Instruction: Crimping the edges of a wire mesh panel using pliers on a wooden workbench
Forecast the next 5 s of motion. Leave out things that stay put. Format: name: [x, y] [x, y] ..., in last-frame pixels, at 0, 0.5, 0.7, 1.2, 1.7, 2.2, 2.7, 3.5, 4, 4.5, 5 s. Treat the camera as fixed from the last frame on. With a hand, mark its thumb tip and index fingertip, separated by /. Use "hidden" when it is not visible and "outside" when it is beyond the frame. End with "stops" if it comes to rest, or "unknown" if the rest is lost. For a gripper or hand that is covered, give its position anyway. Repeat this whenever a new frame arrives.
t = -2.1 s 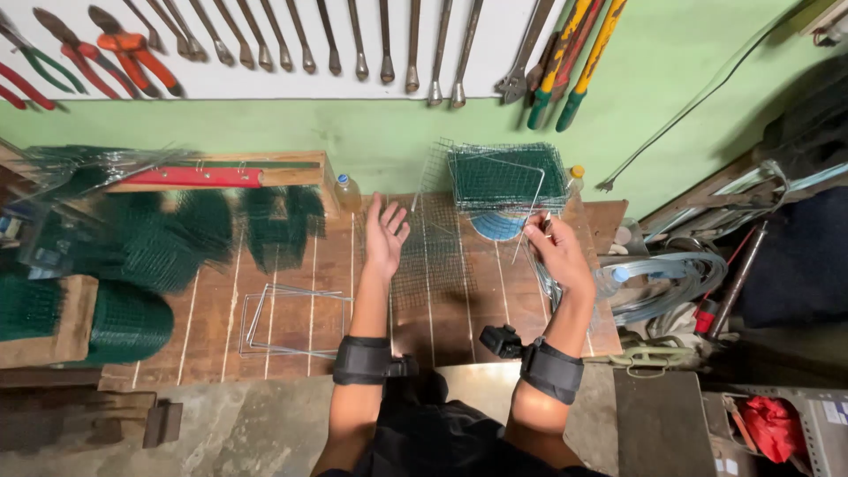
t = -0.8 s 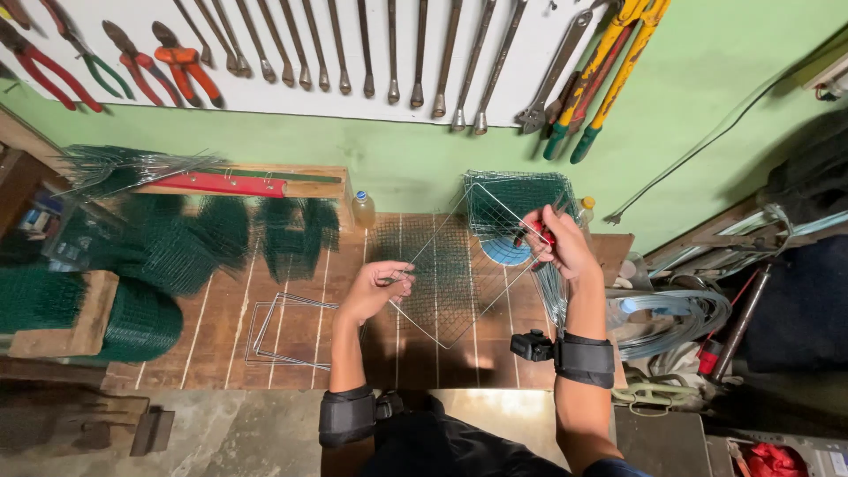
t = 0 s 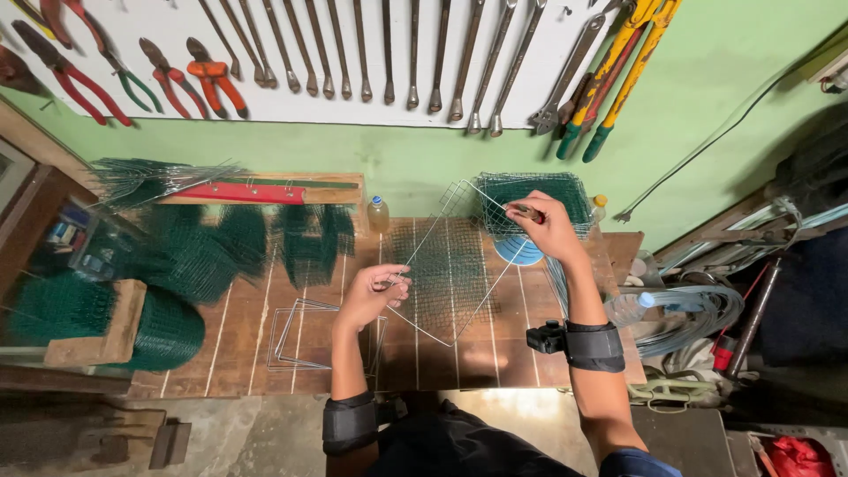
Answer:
wire mesh panel with wire frame: [457, 261] [447, 176] [449, 173] [460, 153] [447, 167] [441, 168] [440, 169] [460, 160] [454, 161] [442, 171] [449, 171]
small red-handled pliers: [526, 212] [506, 252] [484, 272] [483, 261] [480, 258] [482, 254] [479, 261] [479, 262] [466, 268] stops
left hand: [405, 287]/[409, 269] [407, 235]/[400, 212] [410, 235]/[400, 211] [424, 242]/[418, 223] [418, 244]/[410, 227] [409, 249]/[362, 232] [409, 251]/[373, 236] [425, 253]/[418, 234] [430, 253]/[435, 247] [423, 253]/[424, 248] [422, 253]/[424, 246]
right hand: [509, 216]/[507, 206] [492, 241]/[491, 243] [480, 245]/[475, 259] [485, 235]/[479, 248] [481, 234]/[478, 251] [474, 237]/[467, 250] [474, 239]/[465, 250] [476, 241]/[470, 252] [467, 247]/[457, 259] stops

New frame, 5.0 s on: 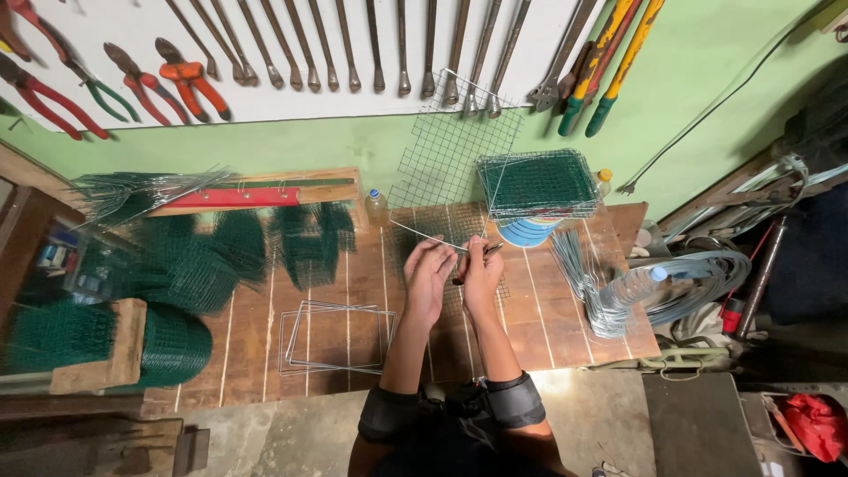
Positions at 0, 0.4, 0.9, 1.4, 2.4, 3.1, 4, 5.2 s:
wire mesh panel with wire frame: [457, 162] [452, 161] [450, 165] [446, 165] [452, 156] [434, 153] [441, 161] [462, 157]
left hand: [436, 248]/[437, 241] [442, 249]/[445, 238] [448, 250]/[446, 237] [458, 253]/[436, 238] [439, 249]/[430, 229] [429, 248]/[423, 238] [434, 248]/[429, 240] [445, 252]/[441, 244]
right hand: [476, 237]/[468, 251] [477, 238]/[467, 252] [478, 237]/[470, 251] [485, 237]/[475, 253] [486, 237]/[476, 247] [471, 237]/[463, 244] [450, 252]/[469, 243] [463, 261]/[465, 253]

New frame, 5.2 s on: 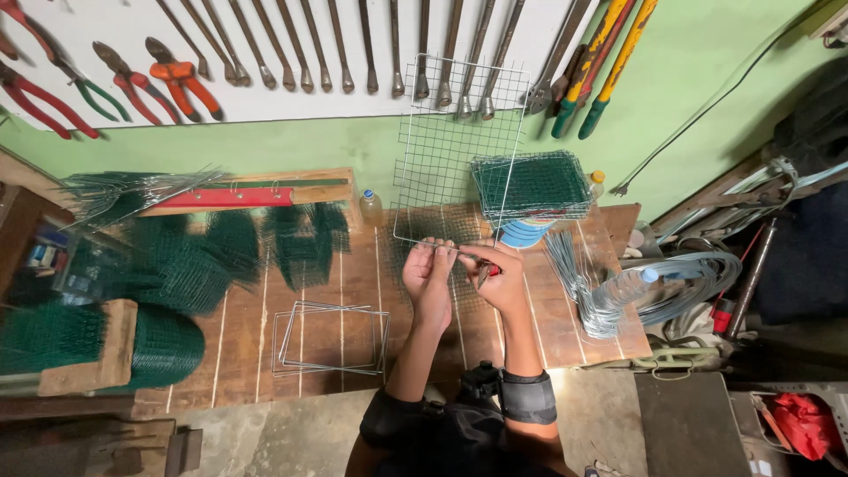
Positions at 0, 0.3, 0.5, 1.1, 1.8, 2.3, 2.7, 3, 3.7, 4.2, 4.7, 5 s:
wire mesh panel with wire frame: [458, 154] [463, 164] [465, 165] [452, 150] [457, 149] [431, 170] [391, 163] [398, 164] [397, 161] [397, 162] [408, 168] [437, 189]
small red-handled pliers: [485, 268] [488, 263] [489, 264] [491, 268] [502, 270] [494, 257] [484, 273] [483, 263] [464, 258] [463, 260] [456, 271] [459, 284]
left hand: [442, 249]/[438, 240] [448, 249]/[443, 240] [451, 248]/[447, 240] [452, 250]/[448, 245] [458, 254]/[448, 244] [462, 252]/[447, 252] [432, 244]/[416, 246] [437, 245]/[420, 248] [442, 244]/[423, 251] [443, 245]/[424, 252] [445, 251]/[430, 258] [443, 251]/[434, 258]
right hand: [460, 258]/[462, 249] [464, 253]/[476, 242] [467, 251]/[481, 243] [471, 252]/[480, 250] [478, 251]/[499, 260] [476, 248]/[487, 249] [486, 248]/[473, 240] [461, 257]/[463, 250] [458, 255]/[460, 265] [459, 255]/[459, 266] [457, 254]/[453, 280] [458, 255]/[462, 285]

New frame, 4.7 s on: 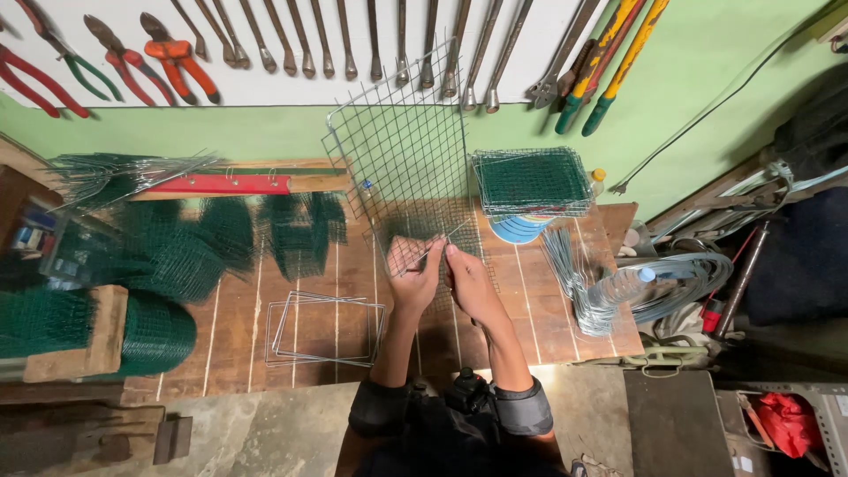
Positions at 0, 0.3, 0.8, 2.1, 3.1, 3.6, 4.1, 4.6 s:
wire mesh panel with wire frame: [404, 159] [434, 182] [451, 187] [496, 211] [422, 165] [494, 140] [508, 140] [504, 140]
small red-handled pliers: [449, 265] [453, 278] [453, 287] [460, 292] [490, 265] [523, 251] [543, 246] [550, 248]
left hand: [439, 245]/[424, 251] [437, 245]/[427, 252] [435, 246]/[434, 246] [435, 250]/[420, 257] [437, 245]/[420, 244] [453, 236]/[423, 198] [484, 247]/[471, 212] [483, 248]/[462, 221]
right hand: [452, 248]/[446, 275] [452, 249]/[455, 280] [452, 246]/[447, 279] [450, 252]/[453, 282] [482, 241]/[473, 244] [522, 229]/[513, 237] [543, 226]/[534, 235] [539, 232]/[531, 240]

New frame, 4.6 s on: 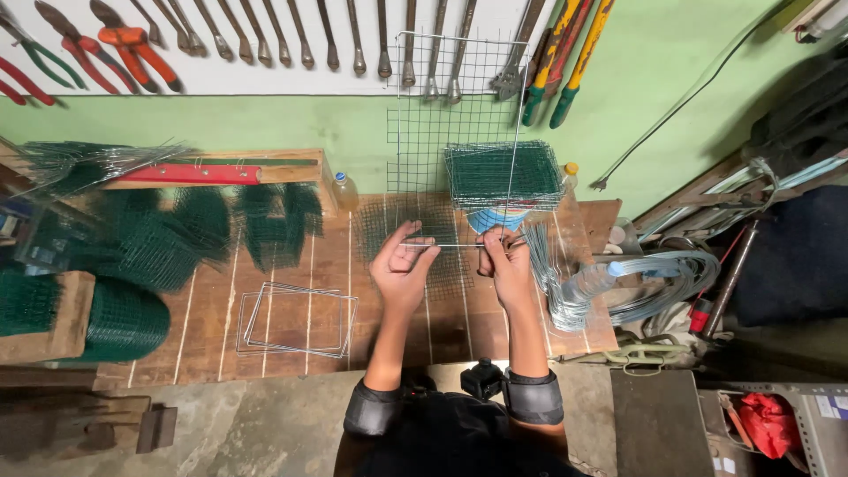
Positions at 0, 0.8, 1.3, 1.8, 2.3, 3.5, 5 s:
wire mesh panel with wire frame: [453, 140] [434, 153] [380, 166] [372, 165] [370, 164] [418, 180] [392, 158]
small red-handled pliers: [501, 250] [499, 247] [439, 259] [438, 259] [439, 259] [457, 264] [455, 266]
left hand: [433, 250]/[411, 222] [426, 247]/[423, 222] [424, 250]/[416, 229] [425, 248]/[414, 231] [427, 249]/[417, 235] [426, 266]/[422, 237] [438, 263]/[431, 244]
right hand: [490, 234]/[483, 242] [491, 237]/[482, 230] [441, 259]/[437, 264] [440, 256]/[437, 267] [441, 256]/[439, 268] [440, 269]/[445, 252] [445, 262]/[446, 262]

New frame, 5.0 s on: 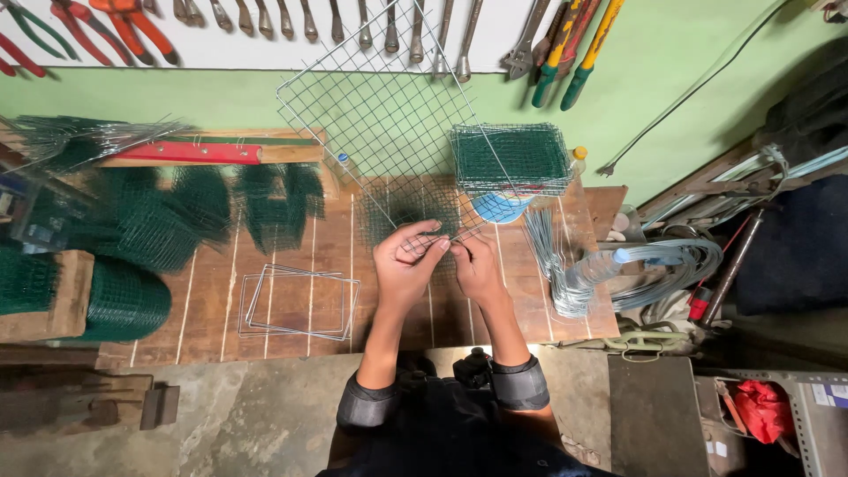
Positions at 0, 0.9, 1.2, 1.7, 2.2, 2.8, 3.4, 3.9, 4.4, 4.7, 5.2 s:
wire mesh panel with wire frame: [398, 133] [395, 116] [386, 114] [432, 187] [445, 210] [440, 210] [445, 210] [437, 199] [377, 159] [358, 135] [424, 150]
small red-handled pliers: [461, 246] [491, 226] [482, 225] [433, 233] [438, 242] [433, 249] [432, 245] [428, 246] [429, 244] [466, 239] [497, 233]
left hand: [443, 243]/[436, 223] [417, 227]/[413, 209] [409, 225]/[404, 207] [390, 227]/[398, 212] [402, 245]/[413, 234] [403, 252]/[416, 234] [404, 254]/[419, 236] [407, 254]/[419, 233] [391, 237]/[390, 207] [388, 232]/[383, 205] [385, 201]/[363, 183]
right hand: [451, 242]/[452, 242] [481, 212]/[482, 218] [473, 210]/[471, 213] [414, 240]/[423, 227] [418, 251]/[427, 236] [411, 261]/[419, 244] [408, 259]/[423, 246] [406, 260]/[417, 248] [398, 258]/[417, 229] [445, 233]/[450, 230] [493, 216]/[493, 223]

